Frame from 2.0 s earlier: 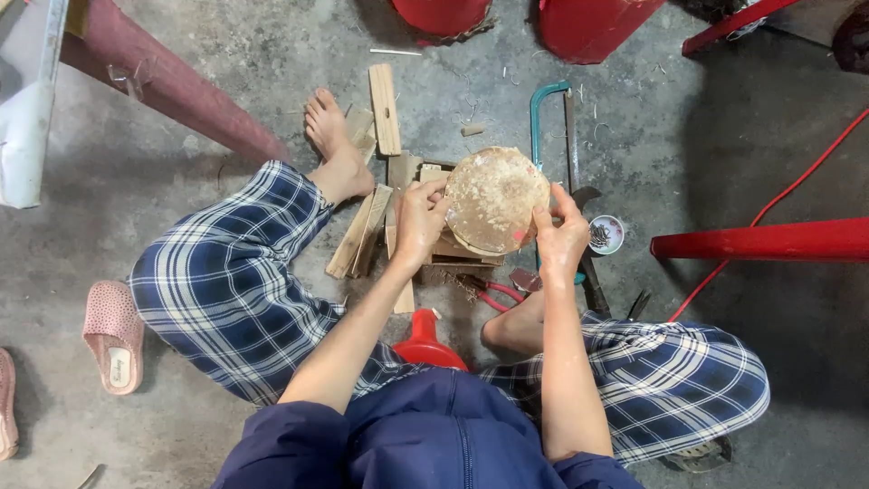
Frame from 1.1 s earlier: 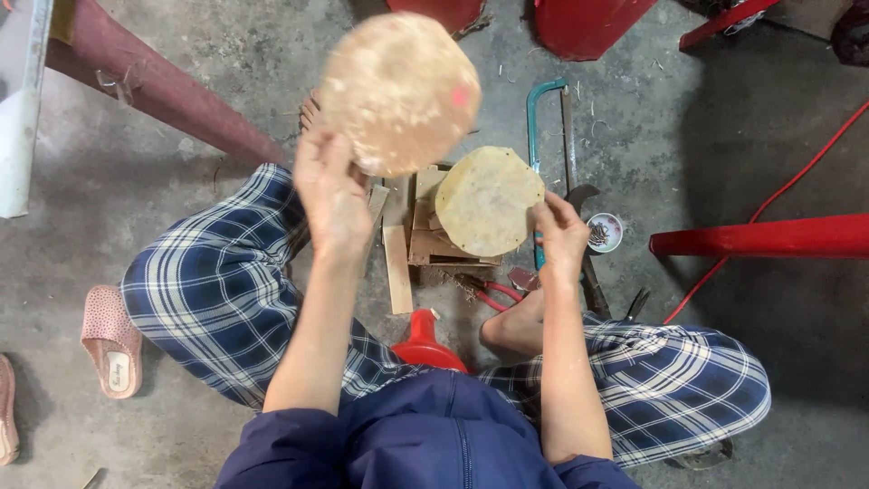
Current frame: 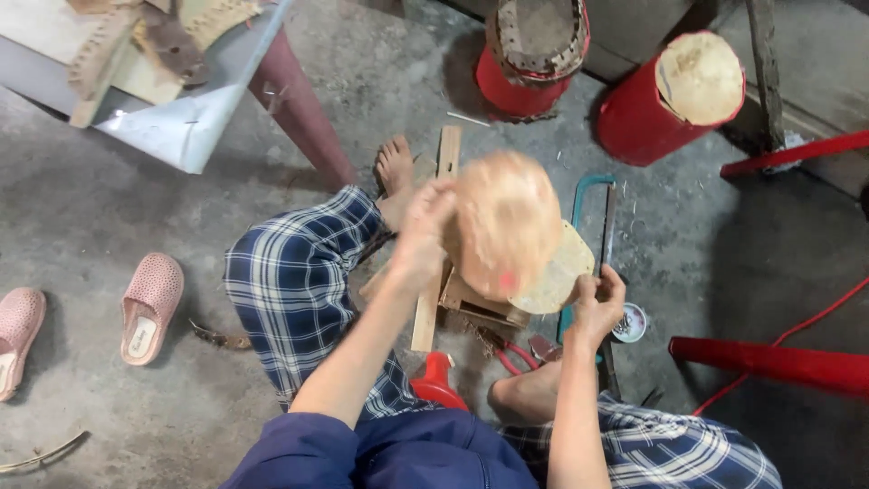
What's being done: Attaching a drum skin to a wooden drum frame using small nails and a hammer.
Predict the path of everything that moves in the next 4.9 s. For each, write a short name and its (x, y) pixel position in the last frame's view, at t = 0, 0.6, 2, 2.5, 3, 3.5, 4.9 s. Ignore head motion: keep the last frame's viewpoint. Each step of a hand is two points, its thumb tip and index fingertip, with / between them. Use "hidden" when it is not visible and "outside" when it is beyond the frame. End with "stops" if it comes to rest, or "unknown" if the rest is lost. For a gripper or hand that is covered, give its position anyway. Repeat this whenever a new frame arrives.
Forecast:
brown speckled round drum skin: (508, 225) (610, 261) (529, 250) (526, 256) (530, 258) (524, 250) (527, 260)
pale yellow round drum skin: (559, 272) (529, 263) hidden hidden hidden hidden (76, 31)
left hand: (451, 195)/(449, 183) (511, 229)/(481, 210) unknown
right hand: (592, 276)/(607, 267) (623, 273)/(642, 269) (516, 289)/(524, 260) (598, 295)/(603, 279) (567, 286)/(579, 274) (564, 272)/(576, 263) (566, 275)/(576, 266)

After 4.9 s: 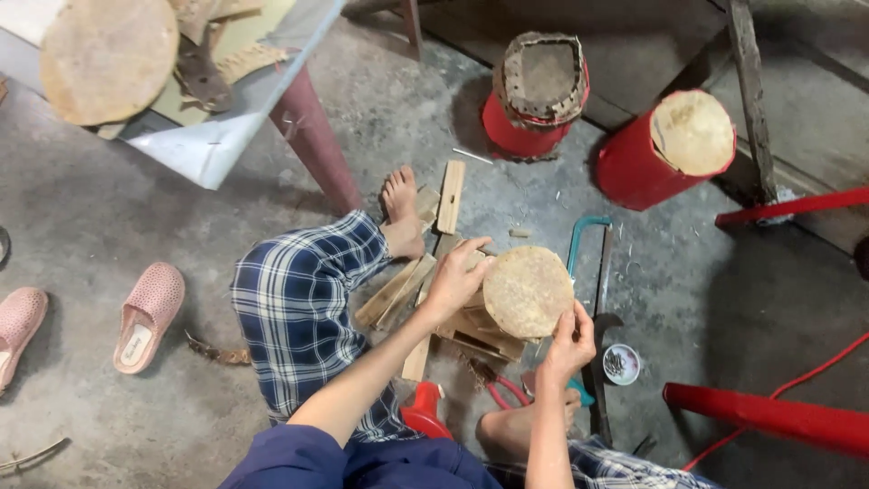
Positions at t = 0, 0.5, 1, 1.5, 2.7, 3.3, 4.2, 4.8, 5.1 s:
brown speckled round drum skin: (528, 291) (519, 267) stops
small bowl of nails: (621, 363) (621, 363) (621, 363) (621, 358) (596, 277) (582, 275) (583, 280) (588, 285) (592, 296)
left hand: (496, 261)/(493, 241) (494, 261)/(489, 230) (505, 244)/(511, 224) (519, 250)/(527, 234) (592, 248)/(595, 240) (570, 244)/(585, 234) (573, 254)/(588, 242) (580, 260)/(595, 249) (587, 268)/(599, 259)
right hand: (567, 308)/(577, 299) (616, 328)/(617, 319) (695, 357)/(695, 356) (622, 373)/(621, 380) (625, 290)/(618, 292) (619, 294)/(587, 267) (649, 307)/(598, 269) (623, 275)/(630, 256) (591, 274)/(620, 251)

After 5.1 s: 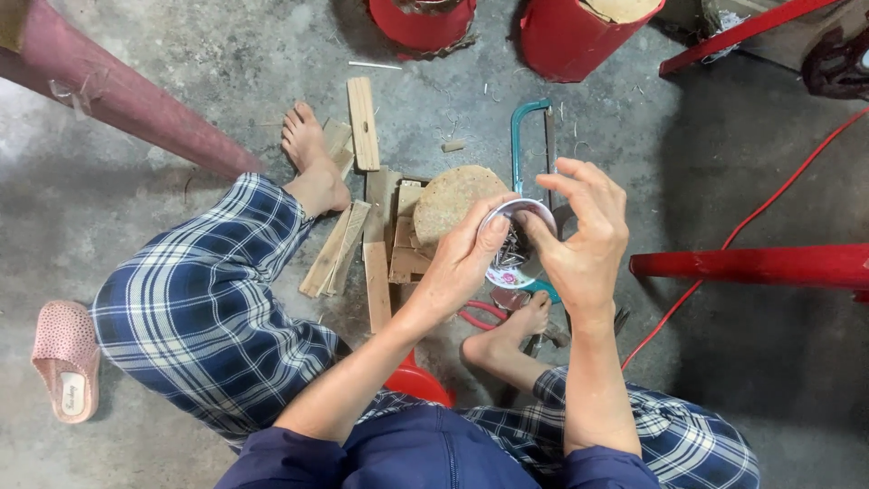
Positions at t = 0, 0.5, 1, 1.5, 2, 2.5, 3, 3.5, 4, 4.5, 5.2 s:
left hand: (501, 214)/(520, 193) (497, 209)/(518, 195) (493, 211)/(515, 192) (497, 219)/(517, 198) (499, 220)/(523, 204) (496, 221)/(522, 216) (500, 223)/(525, 218) (491, 218)/(516, 233) (495, 218)/(520, 219) (481, 210)/(506, 210) (478, 212)/(505, 211)
right hand: (516, 212)/(540, 178) (545, 201)/(539, 198) (519, 219)/(529, 194) (512, 227)/(522, 192) (515, 227)/(527, 183) (528, 224)/(532, 186) (519, 230)/(524, 193) (539, 222)/(548, 209) (524, 221)/(526, 230) (563, 227)/(557, 231) (550, 232)/(523, 225)

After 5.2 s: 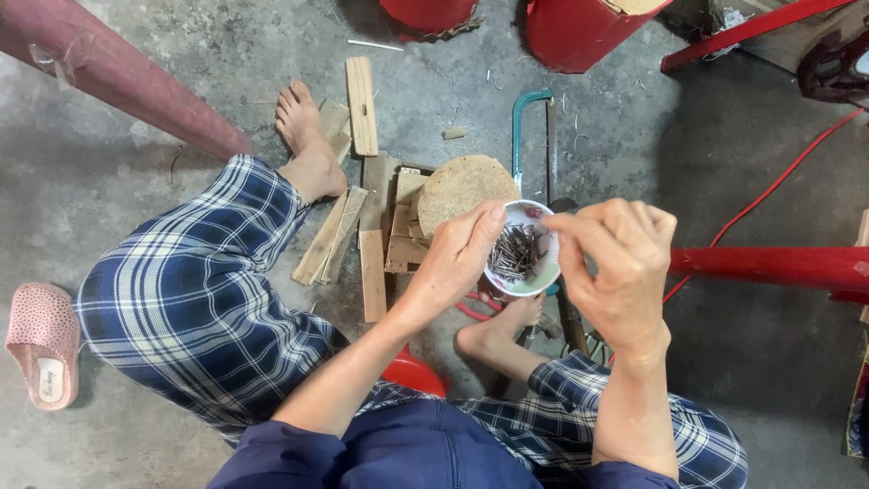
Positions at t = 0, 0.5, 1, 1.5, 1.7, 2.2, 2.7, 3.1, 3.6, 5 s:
small bowl of nails: (520, 247) (525, 252) (524, 256) (524, 258) (525, 255) (574, 246) (610, 253) (601, 253) hidden (630, 271)
left hand: (494, 208)/(519, 207) (504, 211)/(528, 213) (506, 214)/(529, 216) (503, 214)/(527, 224) (510, 212)/(533, 224) (552, 237)/(557, 229) (587, 251)/(590, 249) (579, 259)/(578, 246) (609, 189)/(629, 181) (445, 174)/(439, 169)
right hand: (569, 231)/(542, 223) (535, 219)/(542, 201) (540, 219)/(538, 205) (550, 212)/(547, 203) (565, 203)/(557, 199) (779, 302)/(781, 293) (798, 292)/(794, 279) (774, 278)/(768, 267) (641, 205)/(640, 191) (592, 217)/(592, 213)

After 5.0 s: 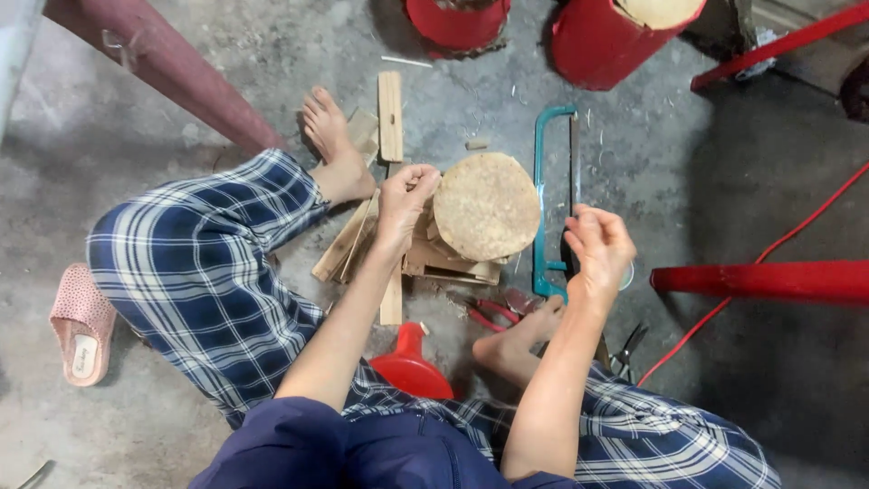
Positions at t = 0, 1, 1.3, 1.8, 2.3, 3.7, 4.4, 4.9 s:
left hand: (440, 173)/(436, 169) (449, 182)/(441, 181) (448, 183)/(440, 180) (452, 183)/(443, 178) (411, 204)/(413, 190) (635, 203)/(656, 178) (486, 165)/(491, 141) (526, 195)/(545, 197)
right hand: (586, 215)/(587, 211) (565, 219)/(555, 222) (581, 215)/(576, 217) (550, 213)/(551, 211) (573, 214)/(574, 210) (634, 215)/(631, 217) (532, 255)/(535, 259) (545, 239)/(546, 238)

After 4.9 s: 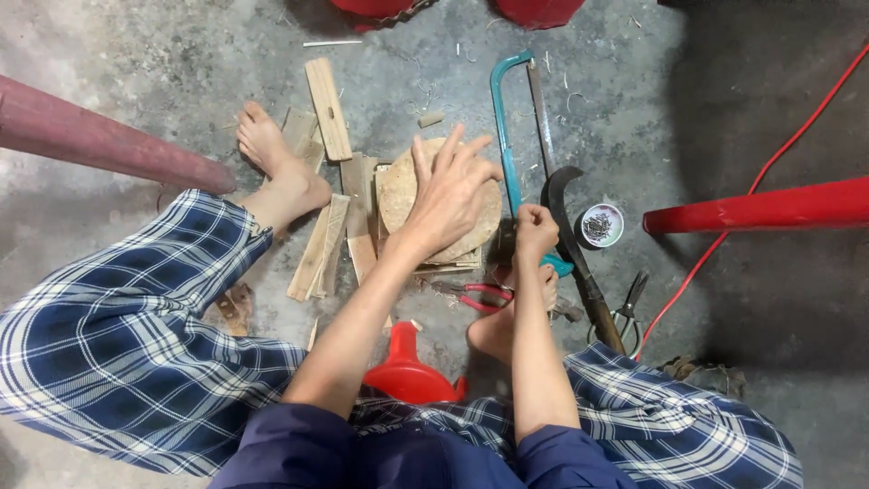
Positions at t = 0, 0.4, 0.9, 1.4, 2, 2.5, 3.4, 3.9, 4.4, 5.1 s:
red-handled pliers: (472, 295) (472, 295) (472, 295) (472, 295) (472, 295) (472, 295) (472, 295) (458, 296) (495, 285) (540, 244)
left hand: (474, 182)/(496, 180) (474, 179)/(491, 177) (481, 190)/(486, 187) (486, 190)/(485, 191) (484, 187)/(482, 186) (483, 197)/(485, 186) (485, 199)/(480, 195) (483, 204)/(479, 200) (482, 205)/(478, 202) (489, 206)/(484, 203)
right hand: (522, 210)/(523, 208) (551, 186)/(546, 182) (535, 187)/(534, 179) (497, 194)/(500, 191) (489, 191)/(486, 190) (490, 192)/(482, 191) (504, 253)/(503, 248) (469, 309)/(471, 293) (512, 308)/(520, 281) (520, 280)/(550, 247)

